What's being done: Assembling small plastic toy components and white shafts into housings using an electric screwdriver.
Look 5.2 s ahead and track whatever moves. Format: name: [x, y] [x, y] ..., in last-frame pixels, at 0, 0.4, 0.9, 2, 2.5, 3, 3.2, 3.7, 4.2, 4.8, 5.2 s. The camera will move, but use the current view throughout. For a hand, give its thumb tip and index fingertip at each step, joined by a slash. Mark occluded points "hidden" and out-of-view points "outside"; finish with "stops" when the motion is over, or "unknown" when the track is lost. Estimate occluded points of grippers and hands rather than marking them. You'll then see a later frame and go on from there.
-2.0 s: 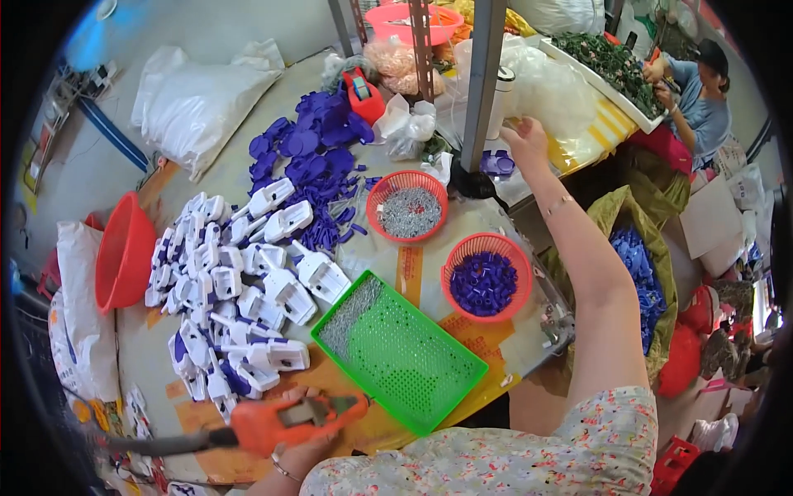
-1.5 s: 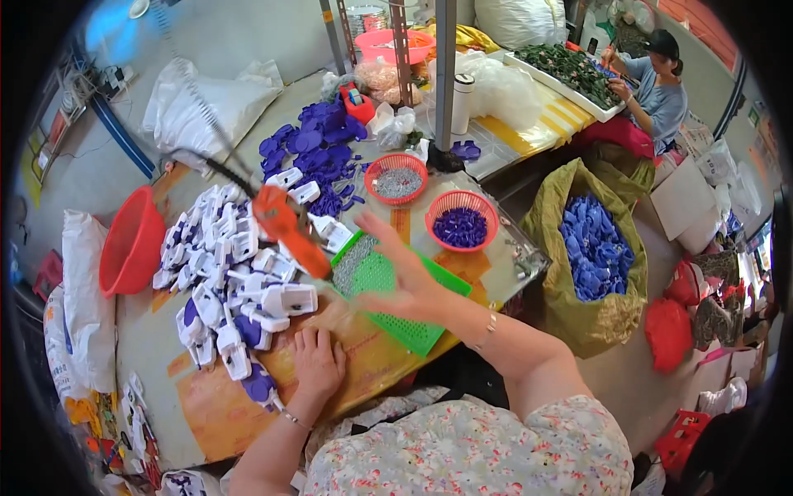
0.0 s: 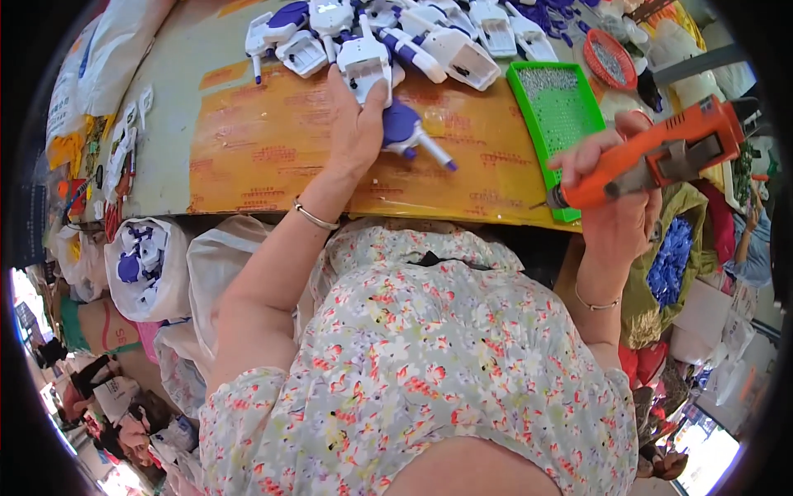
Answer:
orange electric screwdriver: [654, 155] [669, 153] [652, 156] [639, 158] [628, 157] [627, 155] [641, 163] [605, 134] [588, 125] [627, 145] [628, 145]
white and purple toy housing: [399, 128] [399, 128] [509, 137] [495, 174] [507, 178] [512, 176] [512, 178] [510, 180] [508, 179] [512, 179] [515, 176]
white and purple toy housing: [364, 68] [399, 83] [382, 99] stops
left hand: [375, 83]/[342, 60] [426, 156]/[420, 115] [487, 138]/[510, 109] [458, 197]/[470, 157] [466, 202]/[489, 164] [474, 203]/[502, 188] [472, 204]/[495, 189] [481, 207]/[495, 189] [479, 207]/[495, 191] [476, 206]/[494, 187] [471, 199]/[494, 182]
right hand: [642, 203]/[605, 120] [639, 172]/[640, 121] [623, 141]/[631, 133] [609, 165]/[618, 167] [593, 136]/[607, 144] [587, 170]/[606, 181] [595, 172]/[615, 180] [578, 126]/[601, 116] [547, 107]/[566, 105] [566, 116]/[588, 109] [619, 127]/[626, 138]

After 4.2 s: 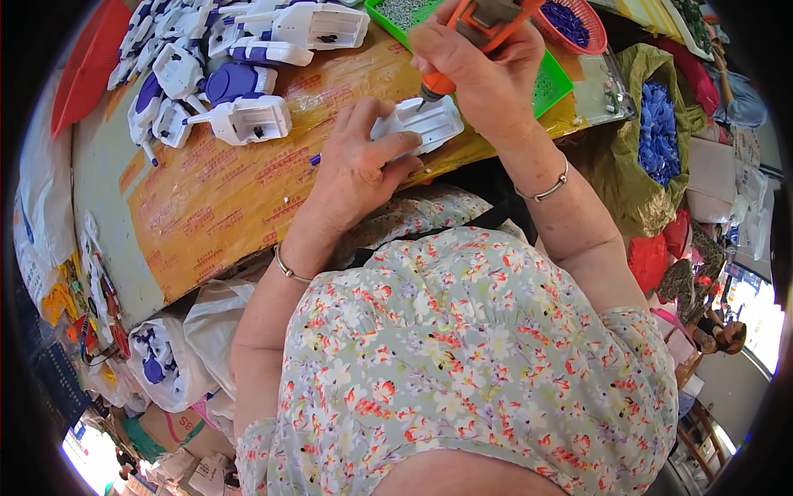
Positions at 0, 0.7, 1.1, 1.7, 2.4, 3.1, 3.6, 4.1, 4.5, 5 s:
orange electric screwdriver: [488, 20] [553, 24] [554, 23] [549, 25] [545, 42] [523, 46] [607, 37] [573, 40] [569, 41] [576, 45]
white and purple toy housing: [413, 128] [415, 126] [416, 121] [418, 120] [418, 119] [412, 121] [383, 110] [396, 125] stops
left hand: [410, 165]/[415, 141] [405, 165]/[412, 138] [396, 161]/[411, 133] [400, 163]/[412, 137] [405, 159]/[421, 134] [406, 158]/[423, 133] [404, 137]/[362, 123] [393, 140]/[387, 106] [398, 154]/[399, 109] [404, 153]/[405, 111]
right hand: [411, 26]/[434, 12] [434, 25]/[462, 3] [517, 5]/[535, 14] [483, 30]/[516, 48] [440, 45]/[475, 10] [421, 75]/[444, 63] [546, 34]/[566, 5] [519, 67]/[535, 63] [488, 37]/[515, 31] [511, 66]/[559, 32]

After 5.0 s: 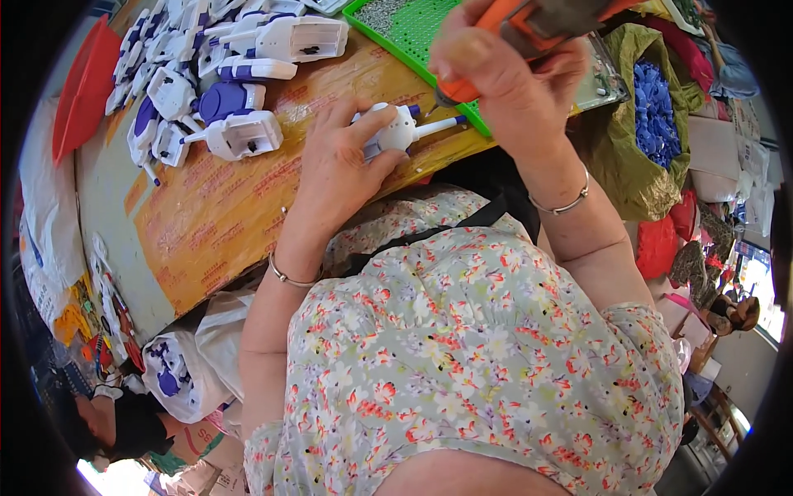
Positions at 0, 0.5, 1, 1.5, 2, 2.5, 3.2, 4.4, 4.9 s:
orange electric screwdriver: [533, 25] [470, 31] [420, 42] [559, 15] [541, 21] [565, 27] hidden [506, 55] [608, 43]
white and purple toy housing: [382, 130] [381, 132] [384, 140] [355, 165] [223, 231] stops
white and purple toy housing: [242, 134] [242, 134] [242, 134] [242, 134] [248, 133] [392, 146] [406, 135] [401, 136] [412, 134]
left hand: [395, 156]/[391, 114] [395, 159]/[392, 116] [402, 155]/[394, 117] [373, 180]/[366, 137] [231, 155]/[226, 114] [376, 178]/[375, 110] [391, 179]/[415, 140] [398, 173]/[406, 147] [398, 175]/[404, 148]
right hand: [469, 57]/[514, 15] [380, 116]/[411, 75] [339, 116]/[354, 49] [435, 64]/[445, 25] [444, 64]/[467, 35] [523, 37]/[547, 25] unknown

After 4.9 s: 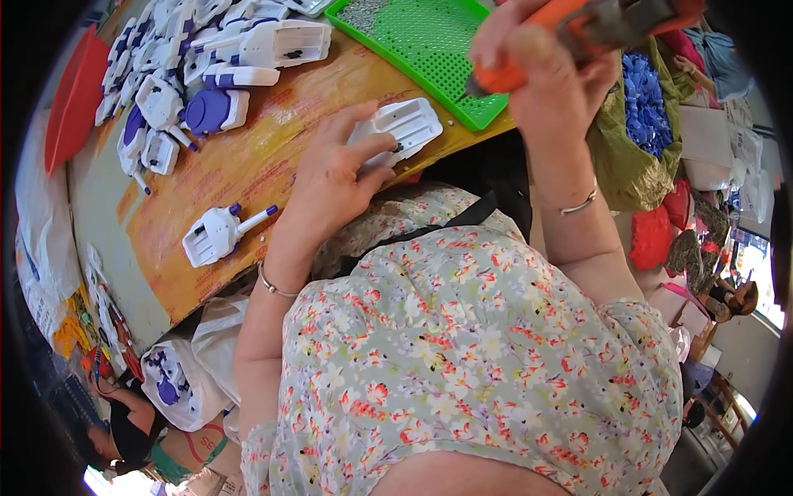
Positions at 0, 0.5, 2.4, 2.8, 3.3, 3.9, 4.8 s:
orange electric screwdriver: [589, 27] [555, 24] [445, 23] [562, 21] [553, 26] [496, 27] [411, 41]
white and purple toy housing: [396, 131] [394, 131] [396, 131] [330, 125] [338, 135] [371, 130] [374, 136]
left hand: [385, 173]/[390, 146] [377, 172]/[387, 143] [382, 165]/[393, 138] [363, 134]/[322, 149] [342, 152]/[334, 118] [385, 154]/[382, 118] [386, 153]/[383, 118]
right hand: [446, 77]/[466, 29] [498, 14]/[518, 12] [357, 71]/[383, 35] [556, 35]/[560, 5] [509, 31]/[529, 31] [420, 59]/outside [339, 104]/[360, 73]

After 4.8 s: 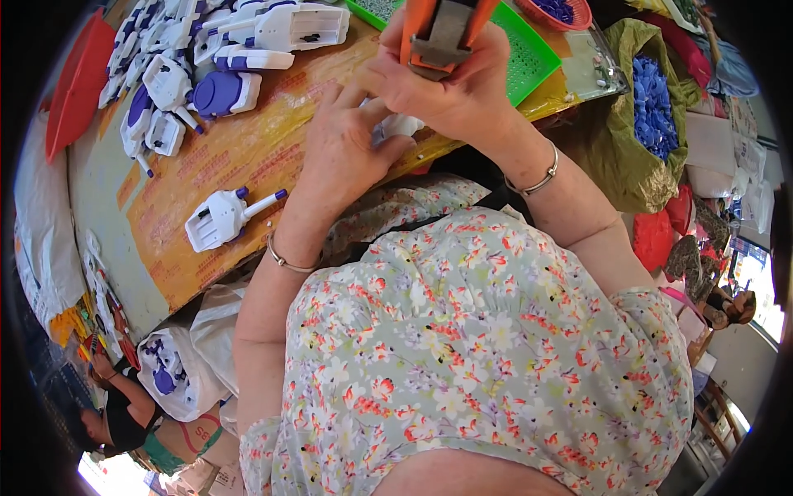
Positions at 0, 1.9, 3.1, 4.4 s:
orange electric screwdriver: [442, 30] [538, 52] [553, 70] [582, 17]
white and purple toy housing: [217, 219] [224, 315] hidden hidden
white and purple toy housing: [392, 124] [219, 287] hidden hidden
white and purple toy housing: [305, 26] [305, 26] [317, 31] [397, 132]
left hand: [400, 142]/[400, 107] [237, 324]/[220, 274] [307, 24]/[282, 0] [386, 165]/[391, 106]
right hand: [365, 87]/[388, 58] [490, 72]/[488, 40] [462, 115]/[484, 72] [551, 60]/[572, 70]

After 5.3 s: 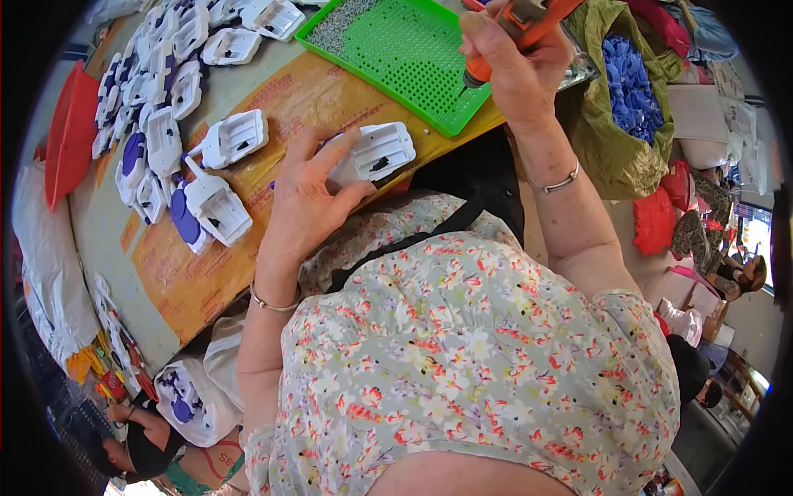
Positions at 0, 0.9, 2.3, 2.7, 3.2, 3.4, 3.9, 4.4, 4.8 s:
orange electric screwdriver: [525, 20] [404, 39] [515, 6] [520, 8] [518, 9] [530, 8] [472, 19] [413, 33] [424, 40]
white and purple toy housing: [369, 153] [372, 152] [357, 142] stops
left hand: [358, 188]/[356, 134] [368, 185]/[362, 133] [351, 181]/[334, 129] [353, 183]/[335, 130] [353, 180]/[336, 129] [353, 178]/[339, 126] [359, 175]/[363, 121] [360, 178]/[363, 141] [363, 177]/[365, 143]
right hand: [467, 19]/[491, 26] [336, 82]/[356, 63] outside outside outside outside [350, 73]/[383, 28] [361, 102]/[385, 59] [342, 109]/[366, 87]

